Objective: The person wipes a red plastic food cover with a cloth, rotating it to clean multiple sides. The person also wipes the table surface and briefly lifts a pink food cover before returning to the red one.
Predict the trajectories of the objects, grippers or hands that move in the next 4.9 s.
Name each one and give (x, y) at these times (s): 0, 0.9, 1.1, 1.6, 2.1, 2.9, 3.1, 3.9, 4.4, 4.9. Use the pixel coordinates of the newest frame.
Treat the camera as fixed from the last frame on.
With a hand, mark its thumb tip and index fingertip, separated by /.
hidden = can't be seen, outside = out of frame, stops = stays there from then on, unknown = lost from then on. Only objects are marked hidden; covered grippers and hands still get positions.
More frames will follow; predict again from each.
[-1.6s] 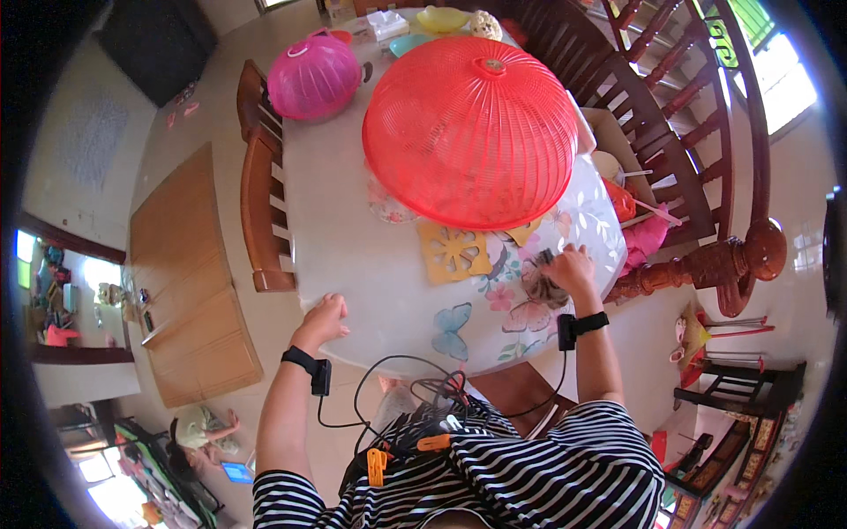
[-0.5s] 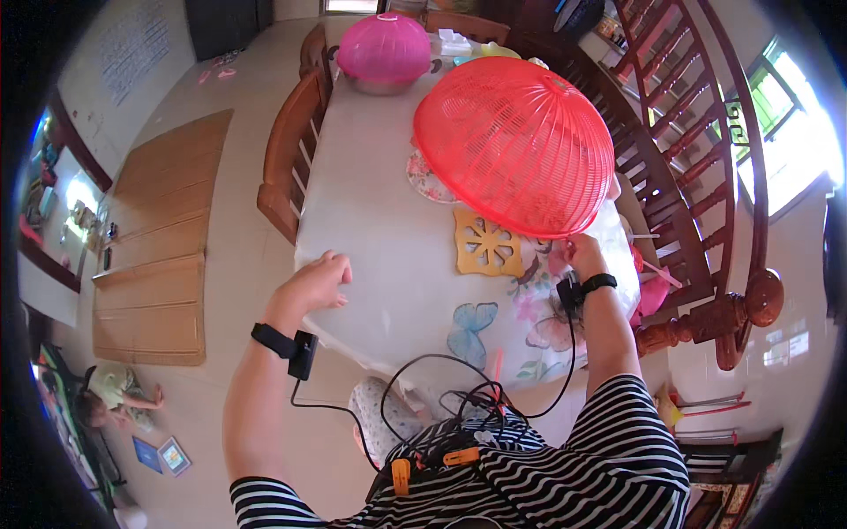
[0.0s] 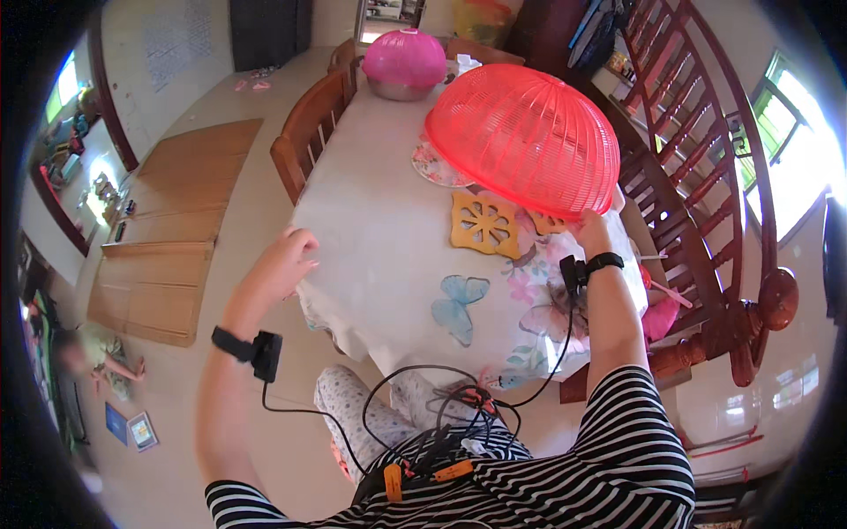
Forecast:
red plastic mesh food cover: (523, 138) (554, 93) (539, 82) (353, 166) (265, 256) (315, 250) (316, 245) (317, 237) (326, 232) (328, 232)
gray-brown cleaning cloth: (561, 294) (561, 294) (561, 294) (561, 294) (561, 294) (505, 238) (386, 312) (385, 357) (371, 383) (430, 344)
left hand: (315, 264)/(310, 250) (260, 409)/(254, 395) (262, 382)/(245, 357) (208, 349)/(247, 328) (173, 413)/(178, 383) (200, 395)/(209, 361) (204, 389)/(214, 358) (203, 375)/(210, 343) (203, 355)/(215, 321) (204, 340)/(221, 313)
right hand: (574, 219)/(575, 215) (594, 183)/(594, 185) (634, 170)/(628, 158) (550, 194)/(534, 188) (489, 313)/(491, 290) (524, 289)/(539, 254) (452, 366)/(436, 358) (434, 397)/(413, 393) (423, 416)/(392, 405) (459, 367)/(440, 358)

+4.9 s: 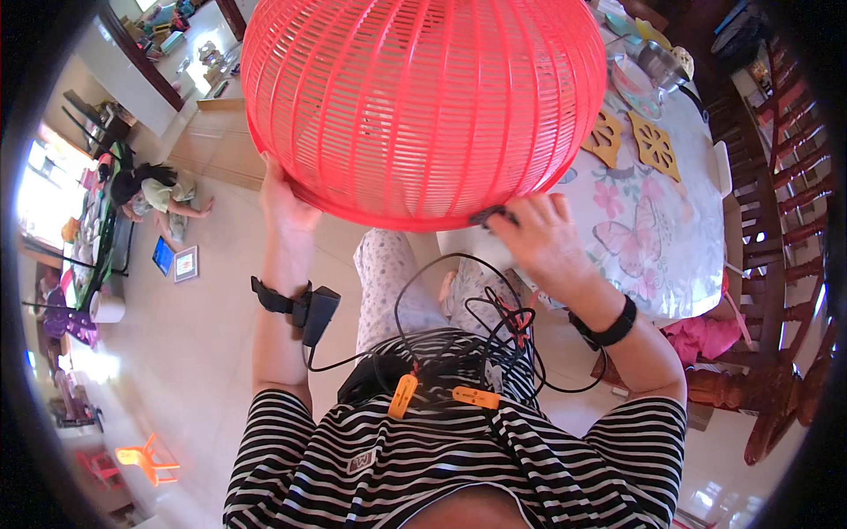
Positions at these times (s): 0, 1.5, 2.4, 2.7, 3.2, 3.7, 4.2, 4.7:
red plastic mesh food cover: (423, 95) (410, 70) (394, 81) (402, 75) (401, 73) (401, 80) (414, 69) (413, 71)
gray-brown cleaning cloth: (491, 217) (482, 204) (609, 168) (650, 173) stops
left hand: (266, 149)/(293, 132) (251, 158)/(275, 137) (225, 146)/(244, 130) (236, 140)/(255, 125) (236, 140)/(255, 124) (238, 136)/(254, 127) (250, 133)/(269, 119) (245, 141)/(268, 126)
right hand: (512, 241)/(495, 222) (490, 236)/(476, 221) (603, 177)/(604, 172) (645, 138)/(647, 140) (637, 108)/(632, 105) (718, 64)/(708, 61) (657, 87)/(651, 92) (626, 99)/(636, 92)

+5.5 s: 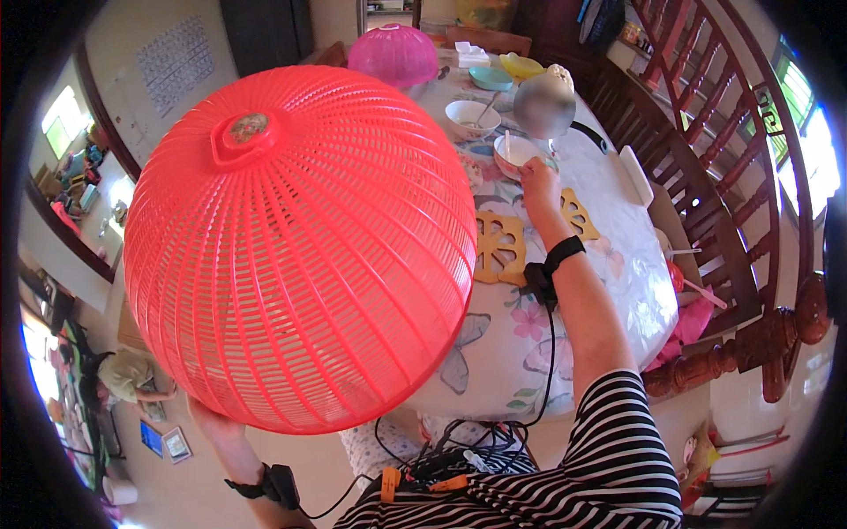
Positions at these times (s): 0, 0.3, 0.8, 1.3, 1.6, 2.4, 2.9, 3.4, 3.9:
red plastic mesh food cover: (299, 249) (299, 249) (300, 249) (310, 239) (332, 205) (344, 204) stops
white and pink bowl with spoon: (516, 156) (525, 163) (520, 166) (528, 174) (566, 211) (516, 372) (497, 443) (565, 504) (581, 493)
left hand: (188, 376)/(200, 351) (189, 377)/(199, 352) (189, 376)/(199, 351) (194, 359)/(206, 337) (222, 319)/(239, 299) (436, 435)/(420, 353) (448, 395)/(479, 383) (573, 508)/(575, 468) (616, 510)/(608, 466)
right hand: (524, 167)/(526, 170) (534, 179)/(536, 180) (536, 170)/(527, 172) (549, 185)/(536, 189) (593, 212)/(577, 220) (559, 344)/(538, 351) (565, 397)/(537, 413) (639, 363)/(585, 365) (631, 357)/(580, 359)

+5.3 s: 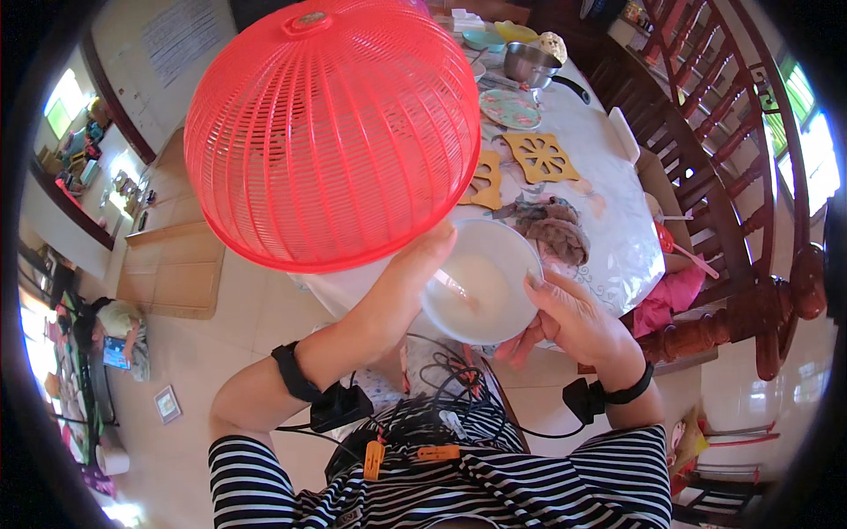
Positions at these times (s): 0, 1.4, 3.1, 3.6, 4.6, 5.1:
red plastic mesh food cover: (332, 132) (332, 132) (327, 153) (331, 165) (337, 171) (340, 172)
gray-brown cleaning cloth: (551, 229) (551, 229) (263, 329) (309, 324) (366, 280) (357, 295)
white and pink bowl with spoon: (480, 282) (524, 118) (493, 122) stops
left hand: (441, 223)/(481, 240) (346, 359)/(352, 352) (214, 252)/(237, 220) (228, 269)/(249, 239) (230, 266)/(251, 240) (234, 266)/(256, 242)
right hand: (530, 277)/(496, 284) (534, 122)/(518, 128) (339, 303)/(298, 272) (352, 316)/(326, 291) (409, 287)/(382, 282) (389, 323)/(364, 305)

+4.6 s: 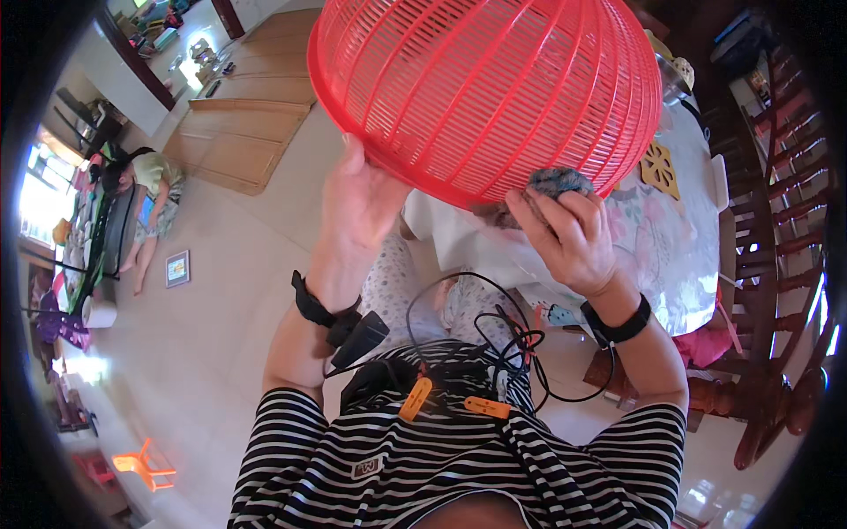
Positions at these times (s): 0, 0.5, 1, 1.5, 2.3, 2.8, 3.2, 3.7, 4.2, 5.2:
red plastic mesh food cover: (484, 87) (484, 90) (486, 93) (487, 93) (458, 85) (456, 84) (458, 84) (461, 88) (480, 90) (487, 94)
gray-brown cleaning cloth: (545, 190) (509, 203) (525, 204) (530, 204) (539, 235) (542, 230) (538, 227) (561, 216) (558, 173) (524, 196)
left hand: (350, 127)/(383, 111) (347, 132)/(379, 117) (350, 131)/(381, 119) (350, 132)/(385, 120) (297, 124)/(322, 109) (321, 137)/(357, 128) (367, 160)/(401, 154) (358, 156)/(382, 148) (379, 140)/(410, 140) (390, 142)/(419, 138)
right hand: (536, 222)/(520, 204) (499, 249)/(484, 221) (511, 244)/(499, 219) (523, 240)/(511, 218) (557, 223)/(554, 207) (568, 212)/(562, 196) (562, 210)/(554, 197) (583, 200)/(580, 181) (559, 195)/(554, 176) (533, 229)/(522, 205)

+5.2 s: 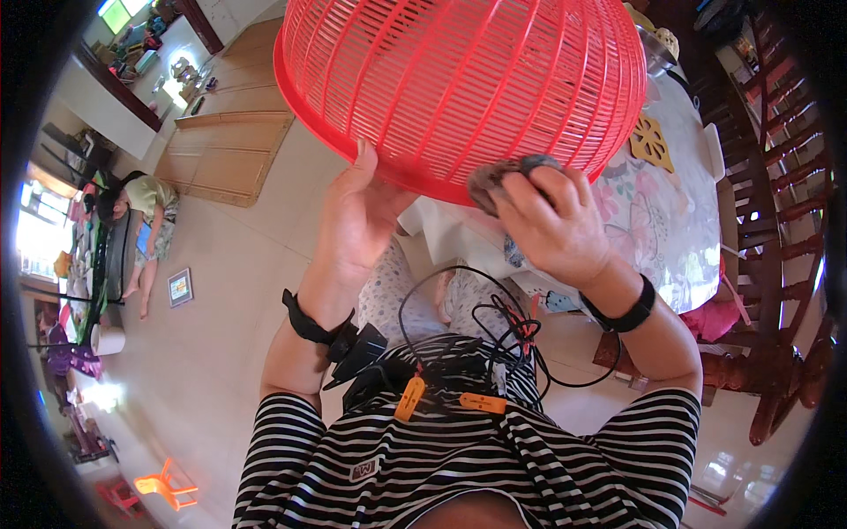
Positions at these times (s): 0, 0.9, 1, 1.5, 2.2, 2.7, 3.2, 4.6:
red plastic mesh food cover: (459, 82) (449, 86) (451, 87) (476, 95) (469, 101) (476, 96) (456, 91) (446, 95)
gray-brown cleaning cloth: (508, 183) (524, 224) (525, 225) (528, 236) (532, 249) (532, 238) (557, 223) (554, 215)
left hand: (358, 143)/(390, 135) (339, 146)/(364, 138) (342, 147)/(367, 140) (391, 165)/(423, 165) (373, 172)/(400, 163) (404, 181)/(431, 179) (328, 169)/(356, 161) (331, 181)/(351, 169)
right hand: (516, 216)/(500, 193) (536, 224)/(525, 202) (537, 225)/(528, 200) (455, 236)/(446, 214) (549, 242)/(535, 224) (544, 236)/(540, 215) (562, 229)/(554, 202) (561, 217)/(554, 193)

